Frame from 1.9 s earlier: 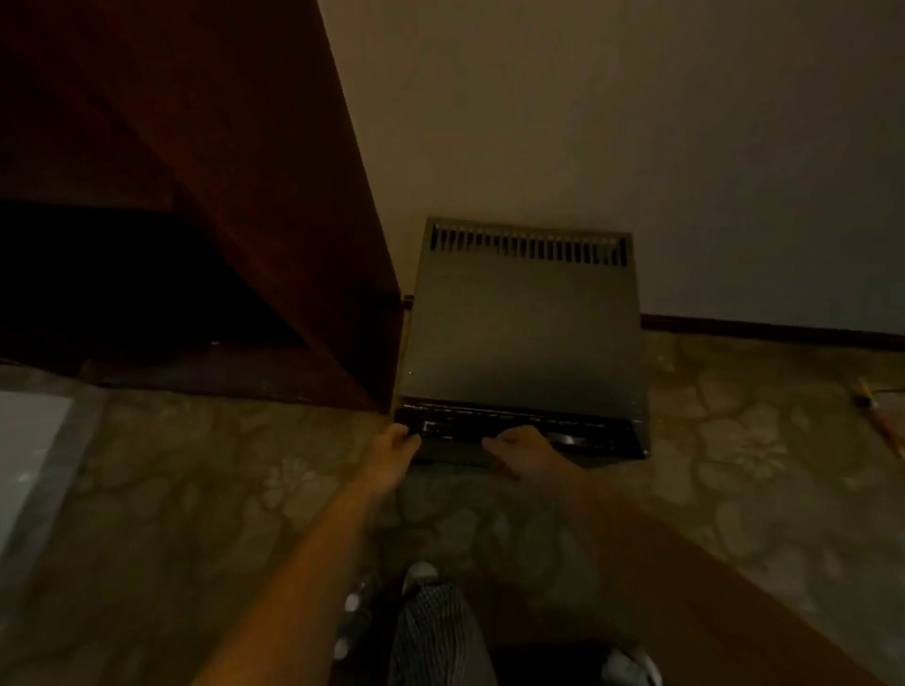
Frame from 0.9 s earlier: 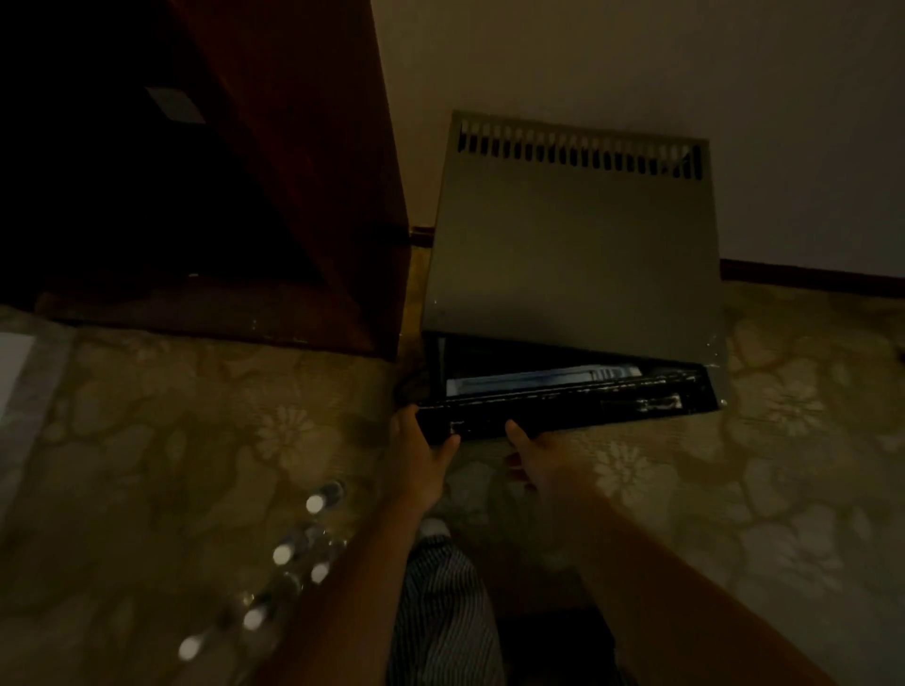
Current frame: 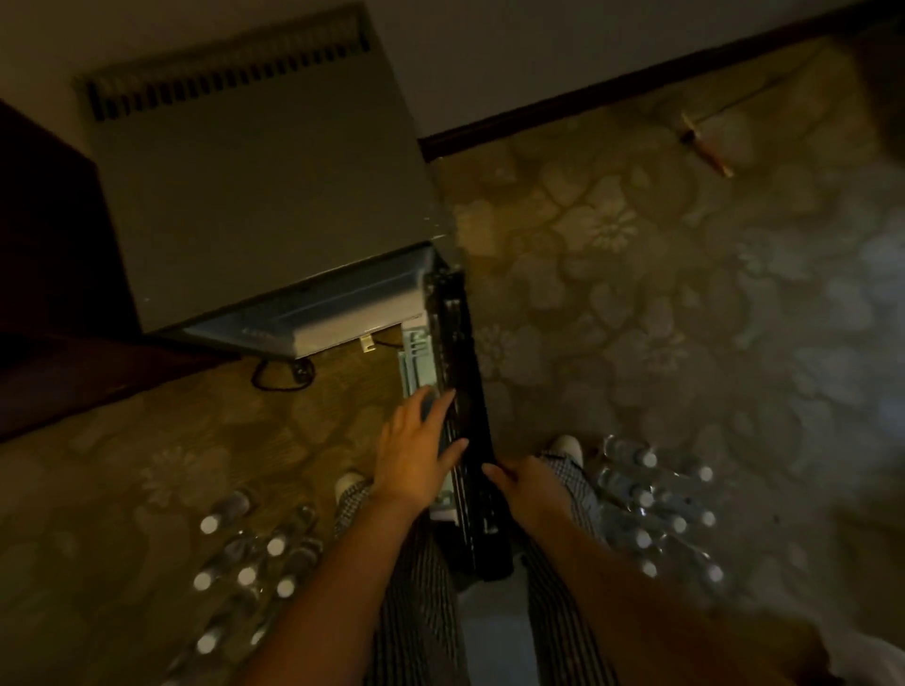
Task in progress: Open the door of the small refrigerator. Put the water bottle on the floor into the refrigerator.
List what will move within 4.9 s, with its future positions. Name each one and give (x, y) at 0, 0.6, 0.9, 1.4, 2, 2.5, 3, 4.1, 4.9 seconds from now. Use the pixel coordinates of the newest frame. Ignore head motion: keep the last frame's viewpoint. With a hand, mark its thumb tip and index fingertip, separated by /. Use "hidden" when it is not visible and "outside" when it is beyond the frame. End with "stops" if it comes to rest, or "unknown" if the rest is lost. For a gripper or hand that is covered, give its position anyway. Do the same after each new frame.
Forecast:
black mini fridge door: (460, 421) (524, 384) (545, 369) (486, 321) stops
clear white-capped water bottle: (291, 530) (291, 530) (291, 530) (291, 530) (291, 530) (291, 530) (291, 530) (287, 537) (236, 537)
left hand: (466, 434)/(451, 383) (573, 390)/(563, 341) (580, 380)/(567, 332) (413, 368)/(411, 380) (324, 341)/(328, 346) (279, 373)/(277, 369) (227, 584)/(223, 570) (290, 558)/(276, 538) (267, 546)/(227, 527)
right hand: (484, 461)/(489, 469) (607, 387)/(609, 406) (613, 357)/(618, 371) (423, 325)/(415, 331) (330, 322)/(327, 329) (304, 353)/(310, 350) (269, 556)/(268, 539) (277, 551)/(275, 540) (197, 580)/(195, 561)

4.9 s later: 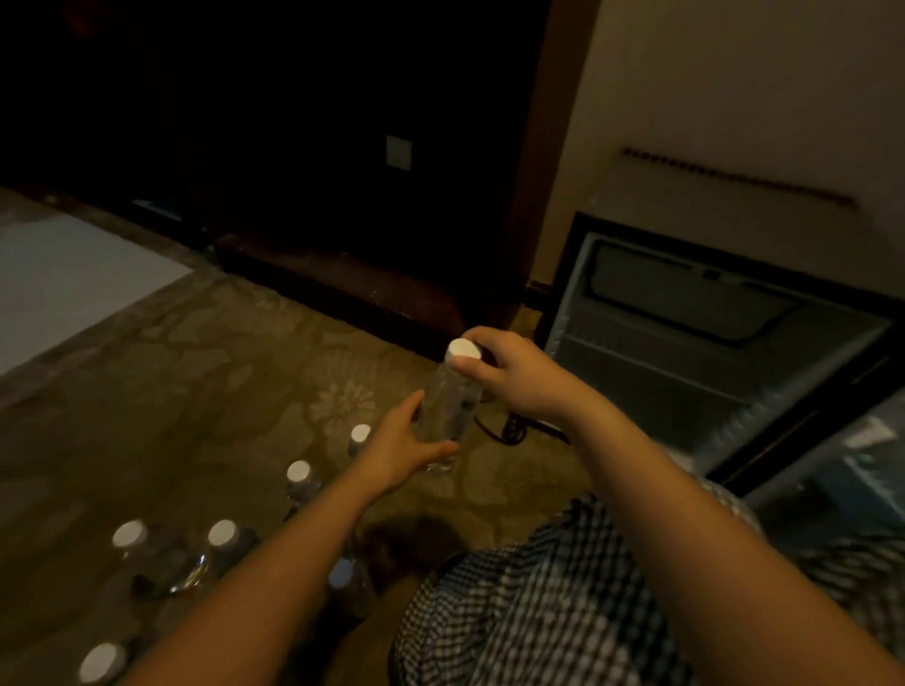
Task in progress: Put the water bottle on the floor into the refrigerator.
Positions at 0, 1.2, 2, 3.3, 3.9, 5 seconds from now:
clear white-capped water bottle: (450, 405) (599, 376) (578, 387) (582, 362) (592, 331) (592, 331)
left hand: (460, 446)/(445, 396) (591, 396)/(592, 380) (562, 417)/(563, 383) (569, 398)/(559, 389) (555, 383)/(554, 377) (300, 595)/(314, 562)
right hand: (445, 355)/(445, 353) (594, 383)/(601, 357) (571, 398)/(582, 377) (587, 399)/(592, 391) (586, 383)/(578, 365) (352, 560)/(342, 537)

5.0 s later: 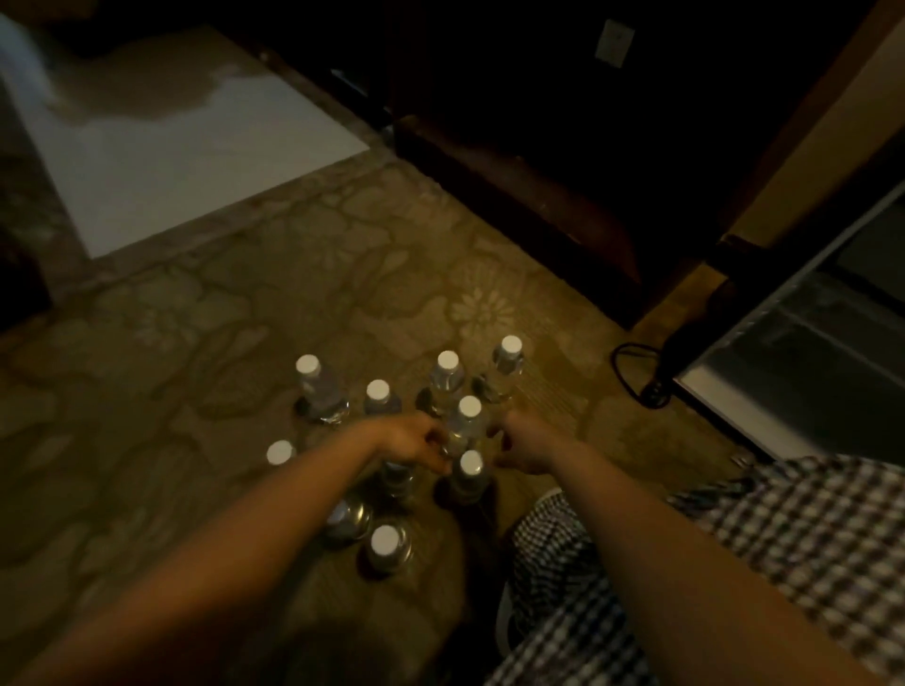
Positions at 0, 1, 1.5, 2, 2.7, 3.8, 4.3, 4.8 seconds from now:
clear white-capped water bottle: (470, 478) (482, 440) (588, 348) (885, 254) outside (775, 364) (773, 358) (776, 344)
left hand: (443, 469)/(453, 446) (487, 479)/(479, 423) (572, 388)/(581, 338) (866, 297)/(879, 240) outside (751, 373)/(754, 357) (743, 385)/(747, 357) (757, 372)/(759, 352)
right hand: (490, 458)/(481, 434) (478, 398)/(484, 398) (613, 270)/(608, 273) outside outside (769, 364)/(783, 343) (760, 381)/(776, 361) (769, 366)/(771, 352)

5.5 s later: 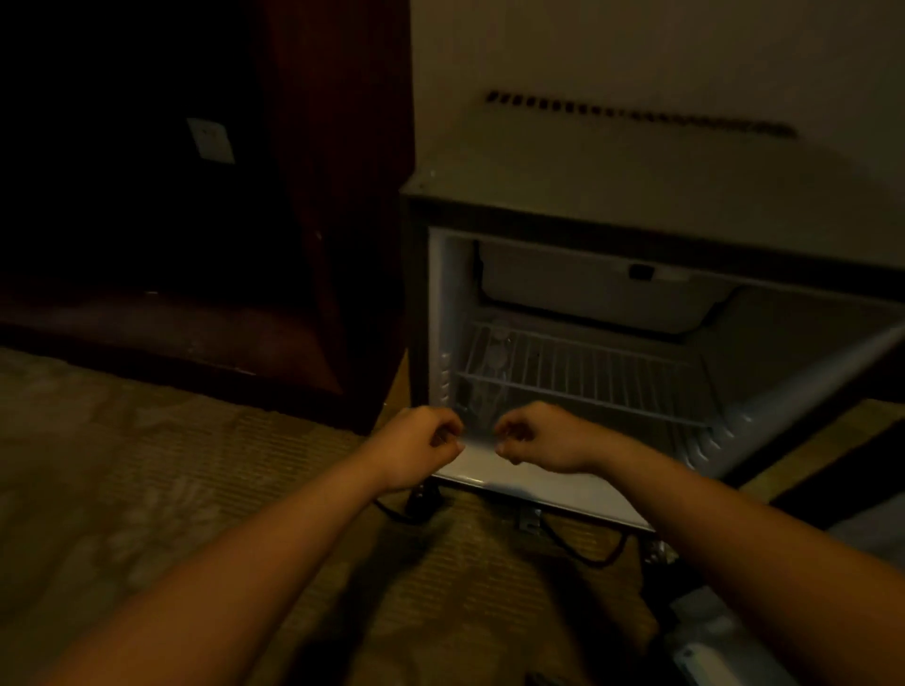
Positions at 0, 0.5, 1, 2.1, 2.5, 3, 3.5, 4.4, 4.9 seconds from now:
clear white-capped water bottle: outside outside outside outside hidden hidden hidden (594, 442) (550, 451)
left hand: (464, 444)/(464, 431) (144, 543)/(173, 497) outside outside outside unknown
right hand: (493, 448)/(489, 436) (195, 505)/(205, 452) outside outside unknown

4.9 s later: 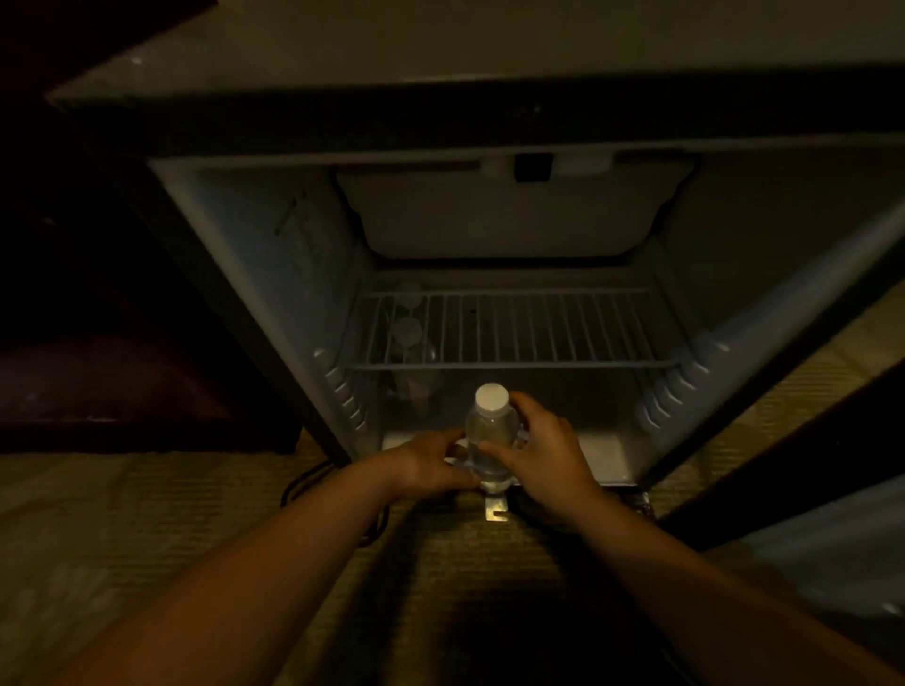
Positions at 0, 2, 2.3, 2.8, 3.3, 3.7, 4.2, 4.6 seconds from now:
clear white-capped water bottle: (492, 438) (469, 359) (464, 333) stops
left hand: (484, 478)/(488, 434) (468, 412)/(468, 393) (451, 445)/(450, 447) (172, 511)/(211, 451) unknown
right hand: (477, 444)/(490, 394) (488, 410)/(485, 386) (486, 434)/(475, 411) (281, 482)/(276, 433) unknown

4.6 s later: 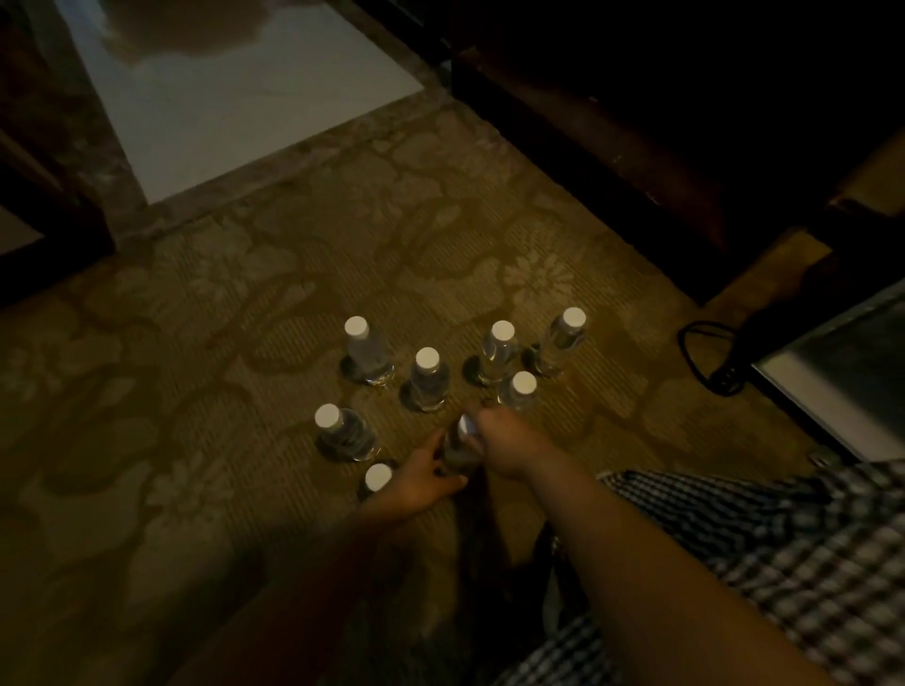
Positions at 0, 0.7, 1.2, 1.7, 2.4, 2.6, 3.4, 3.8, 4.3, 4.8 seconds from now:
clear white-capped water bottle: (460, 446) (719, 405) outside hidden outside outside outside outside outside outside
left hand: (465, 483)/(457, 425) (683, 455)/(684, 349) outside outside outside outside (893, 400)/(901, 380) (887, 399)/(903, 379) (899, 383)/outside (895, 383)/(889, 390)
right hand: (462, 437)/(461, 427) (743, 337)/(720, 316) outside outside outside outside outside outside outside outside

